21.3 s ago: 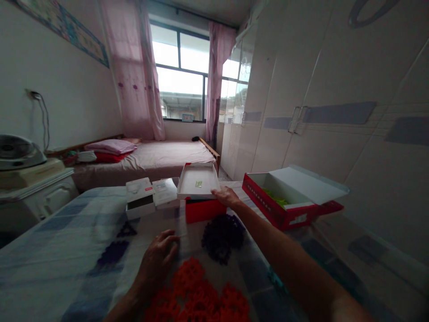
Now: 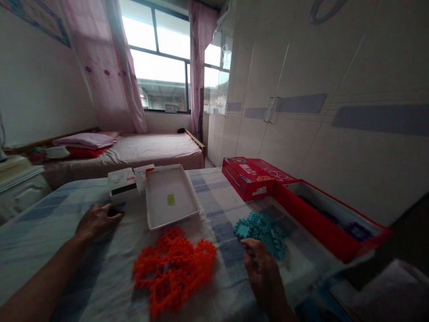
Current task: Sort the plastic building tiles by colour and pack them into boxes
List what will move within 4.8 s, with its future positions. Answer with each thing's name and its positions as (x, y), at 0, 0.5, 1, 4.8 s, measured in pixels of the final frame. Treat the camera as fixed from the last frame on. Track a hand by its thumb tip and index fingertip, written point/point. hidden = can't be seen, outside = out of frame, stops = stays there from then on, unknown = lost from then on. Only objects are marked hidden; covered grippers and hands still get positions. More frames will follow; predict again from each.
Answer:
white box lid with red and teal print: (170, 196) (170, 196) (170, 196) (331, 206)
purple square tile: (113, 213) (113, 215) (131, 228) hidden
purple triangular tile: (117, 211) (117, 212) (135, 225) hidden
left hand: (122, 214)/(114, 212) (124, 216)/(109, 218) (143, 220)/(138, 230) unknown
right hand: (247, 253)/(240, 245) (247, 253)/(239, 249) (249, 253)/(242, 249) (347, 241)/(330, 223)

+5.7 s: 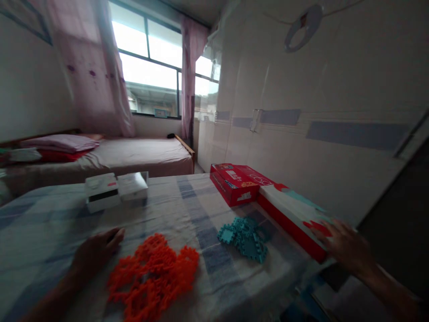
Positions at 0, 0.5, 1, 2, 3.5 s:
small white box tray: (133, 185) (133, 185) (137, 184) (201, 196) (201, 196)
bunch of teal tiles: (243, 238) (243, 238) (243, 238) (243, 238) (232, 229)

